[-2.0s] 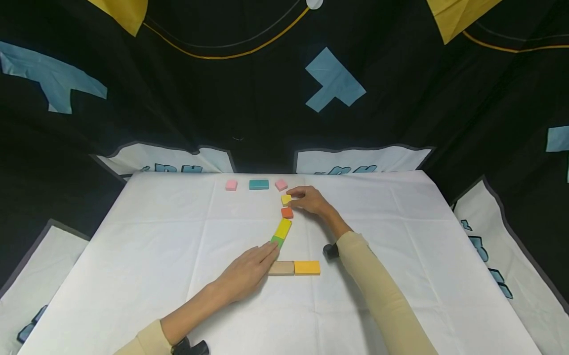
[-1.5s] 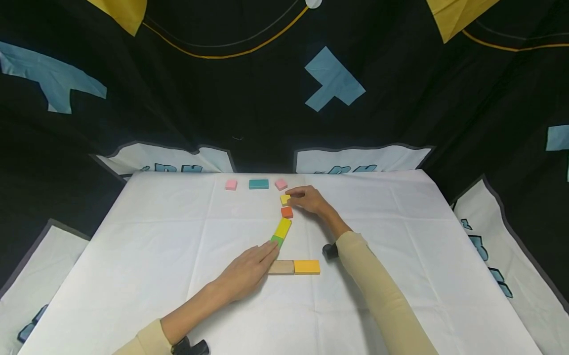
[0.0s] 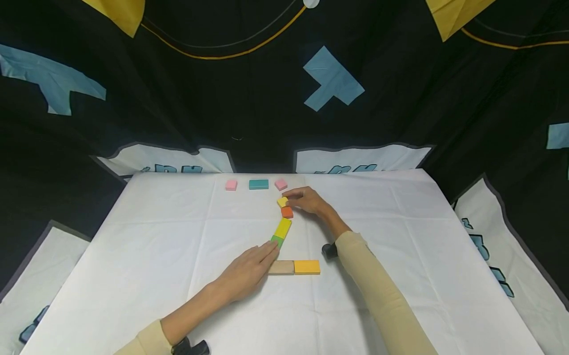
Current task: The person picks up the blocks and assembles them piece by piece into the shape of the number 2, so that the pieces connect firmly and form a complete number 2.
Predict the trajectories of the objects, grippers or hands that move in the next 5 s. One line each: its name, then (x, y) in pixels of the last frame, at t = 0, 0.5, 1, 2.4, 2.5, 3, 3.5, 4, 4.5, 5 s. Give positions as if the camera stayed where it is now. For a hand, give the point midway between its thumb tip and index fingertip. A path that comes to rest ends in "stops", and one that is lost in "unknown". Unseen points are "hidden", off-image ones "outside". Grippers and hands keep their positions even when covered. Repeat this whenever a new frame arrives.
right hand: (278, 200) (278, 200) (277, 199) (273, 184) (273, 184) (273, 187) stops

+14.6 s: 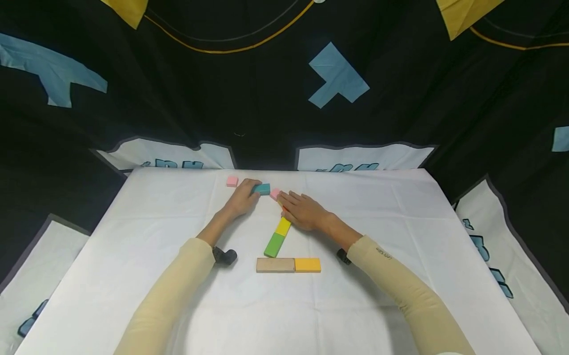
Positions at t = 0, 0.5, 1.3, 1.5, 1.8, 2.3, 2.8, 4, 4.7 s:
left hand: (253, 187) (252, 188) (253, 188) (253, 188) (254, 188) (254, 188) (254, 188) (235, 175) (227, 178)

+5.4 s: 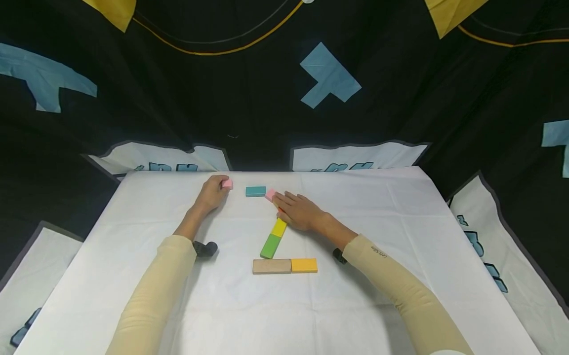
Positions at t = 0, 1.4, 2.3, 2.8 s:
small pink square block: (228, 184) (238, 190) stops
left hand: (221, 182) (233, 188) stops

